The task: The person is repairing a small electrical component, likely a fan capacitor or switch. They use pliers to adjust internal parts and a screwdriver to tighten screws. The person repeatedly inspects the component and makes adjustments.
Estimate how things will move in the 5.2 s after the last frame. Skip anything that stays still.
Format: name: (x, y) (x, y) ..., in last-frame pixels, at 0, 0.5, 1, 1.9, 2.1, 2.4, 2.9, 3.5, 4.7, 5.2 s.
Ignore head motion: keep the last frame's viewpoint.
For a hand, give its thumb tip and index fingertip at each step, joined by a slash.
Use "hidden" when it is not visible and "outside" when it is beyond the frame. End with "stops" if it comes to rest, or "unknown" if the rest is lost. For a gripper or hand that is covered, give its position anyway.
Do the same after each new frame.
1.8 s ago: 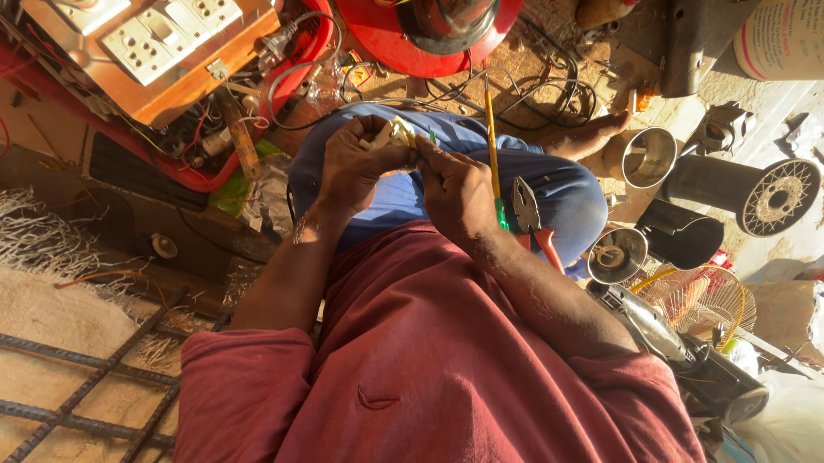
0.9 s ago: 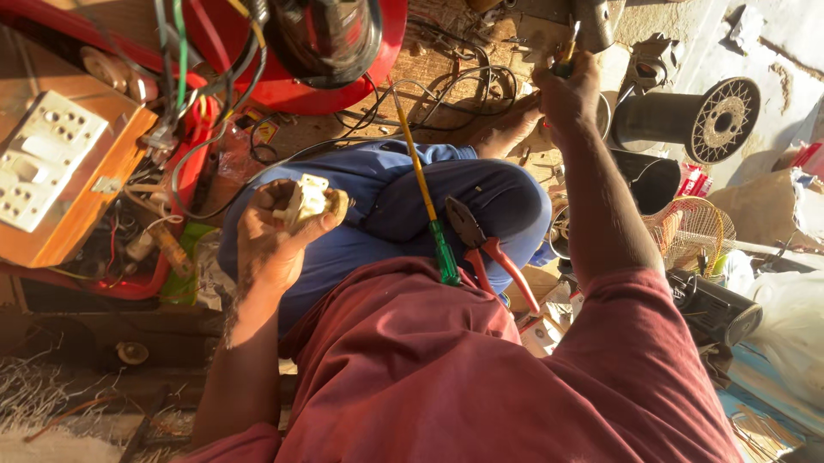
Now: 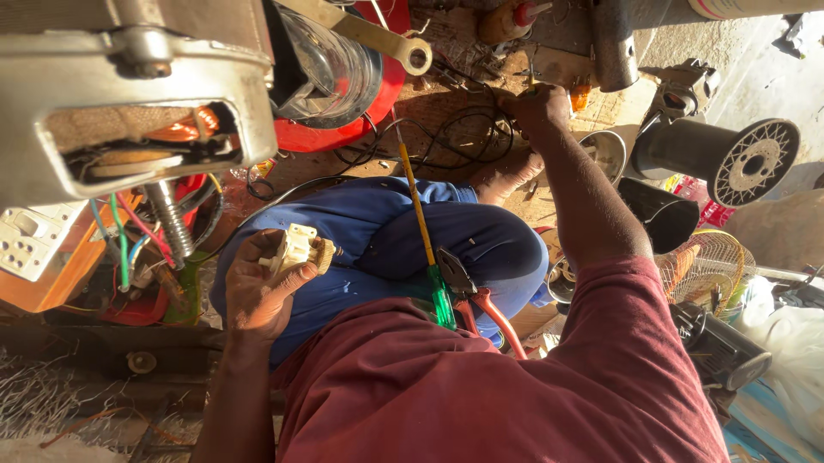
cream plastic fan gearbox: (300, 251) (317, 234) (348, 235) (385, 237) (388, 231) (389, 260) (388, 256) (388, 248) (395, 231) (397, 224)
short green-handled screwdriver: (532, 82) (533, 76) (551, 130) (471, 206) (467, 207) (481, 221) (483, 249) (476, 246) (472, 195) (474, 203)
left hand: (308, 269)/(286, 234) (333, 247)/(306, 216) (374, 272)/(344, 211) (417, 274)/(382, 224) (406, 255)/(380, 221) (418, 291)/(392, 240) (414, 284)/(388, 235) (414, 276)/(380, 227) (395, 255)/(389, 235) (407, 258)/(396, 232)
right hand: (491, 91)/(510, 97) (516, 76)/(523, 75) (505, 152)/(502, 137) (429, 215)/(420, 209) (428, 213)/(416, 207) (435, 221)/(428, 227) (436, 234)/(423, 229) (427, 235)/(422, 230) (435, 206)/(430, 203) (430, 206)/(427, 203)

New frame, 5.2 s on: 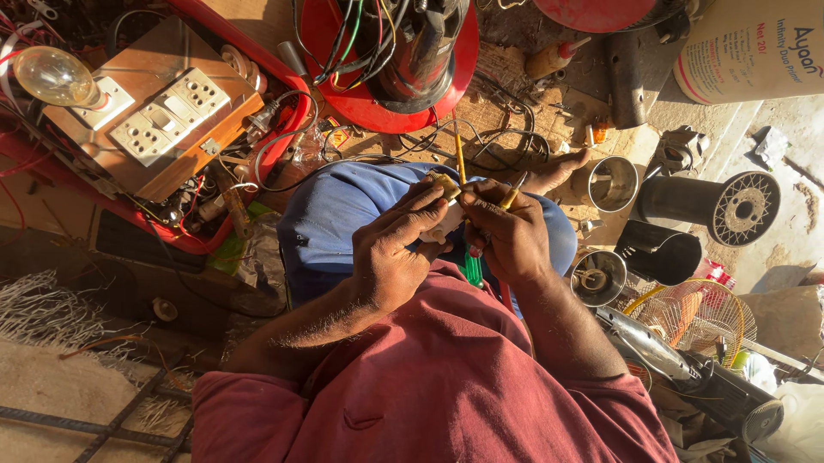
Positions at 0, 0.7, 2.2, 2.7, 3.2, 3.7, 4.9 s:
cream plastic fan gearbox: (440, 206) (424, 229) (447, 219) (391, 216) (389, 242) (408, 251) (394, 249)
short green-handled screwdriver: (509, 199) (487, 202) (508, 233) (431, 224) (439, 210) (480, 231) (423, 215)
left hand: (445, 238)/(446, 200) (442, 259)/(424, 214) (452, 248)/(449, 227) (389, 239)/(388, 222) (386, 229)/(400, 222) (396, 231)/(421, 231) (384, 226)/(400, 226)
right hand: (469, 198)/(466, 197) (447, 212)/(441, 209) (470, 238)/(465, 233) (400, 226)/(398, 222) (410, 223)/(408, 228) (441, 244)/(436, 235) (405, 225)/(409, 217)

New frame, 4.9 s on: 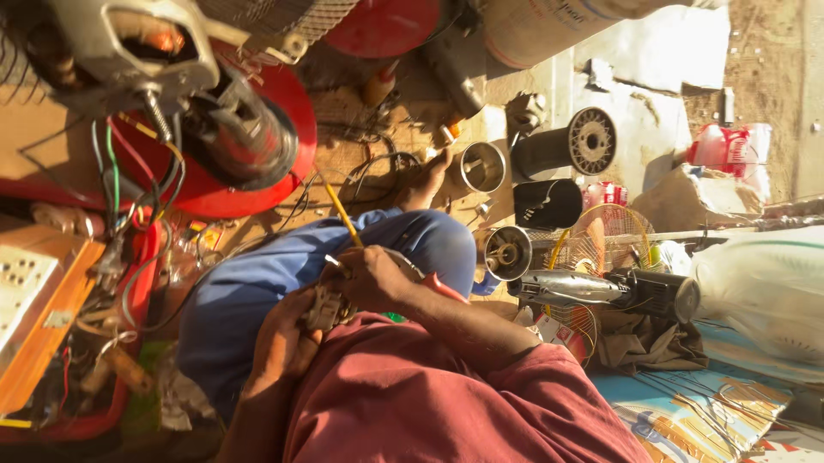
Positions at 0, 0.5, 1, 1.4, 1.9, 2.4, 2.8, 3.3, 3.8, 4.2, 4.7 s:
cream plastic fan gearbox: (327, 309) (327, 307) (342, 291) (351, 285) (352, 286) (351, 290) (351, 293) (351, 296) (351, 293) (349, 289) (348, 284)
short green-handled screwdriver: (339, 265) (324, 258) (342, 239) (391, 252) (389, 282) (386, 285) (385, 288) (386, 289) (379, 285) (374, 280) (372, 277)
left hand: (308, 291)/(324, 283) (311, 289)/(323, 279) (325, 280)/(334, 265) (330, 280)/(336, 266) (334, 278)/(341, 261) (338, 283)/(343, 266) (341, 284)/(346, 267) (343, 284)/(349, 268) (339, 281)/(344, 265) (335, 277)/(342, 262) (331, 273)/(338, 258)
right hand: (325, 283)/(326, 273) (324, 281)/(317, 277) (332, 273)/(326, 258) (398, 277)/(390, 243) (393, 293)/(385, 273) (389, 294)/(383, 273) (390, 290)/(385, 286) (392, 283)/(386, 288) (385, 285)/(384, 289) (380, 279)/(384, 285) (372, 271)/(374, 285)

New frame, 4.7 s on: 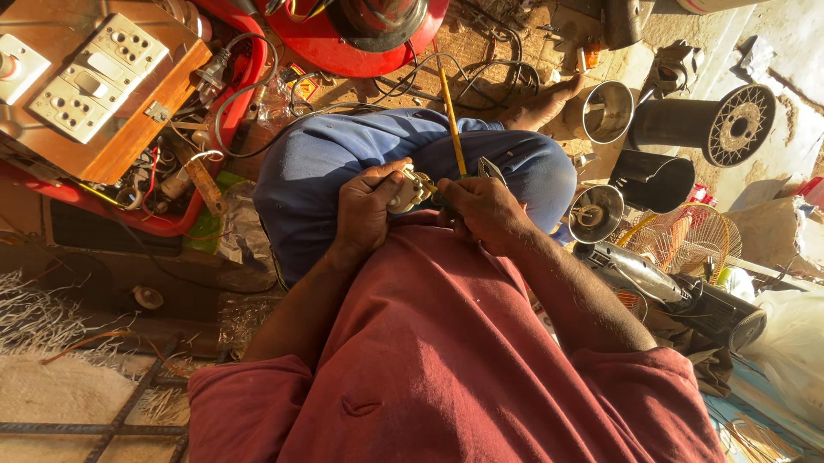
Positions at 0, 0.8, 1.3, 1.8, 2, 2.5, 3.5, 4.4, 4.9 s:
cream plastic fan gearbox: (411, 190) (382, 187) (379, 181) (376, 178) (378, 175) (373, 179) (354, 164) (505, 94) (489, 43)
short green-handled screwdriver: (436, 192) (409, 188) (404, 180) (400, 175) (403, 173) (409, 175) (409, 149) (556, 102) (535, 63)
table fan with red base and exposed motor: (360, 28) (360, 28) (360, 28) (360, 28) (360, 28) (360, 28) (360, 28) outside outside
left hand: (399, 173)/(409, 161) (375, 166)/(388, 150) (375, 161)/(385, 142) (369, 161)/(376, 146) (373, 154)/(381, 138) (368, 157)/(376, 141) (344, 148)/(351, 136) outside outside
right hand: (439, 186)/(434, 200) (403, 181)/(405, 181) (401, 183)/(403, 165) (407, 174)/(404, 165) (399, 174)/(401, 179) (398, 174)/(400, 171) (396, 179)/(405, 157) (489, 155)/(520, 56) (468, 99)/outside

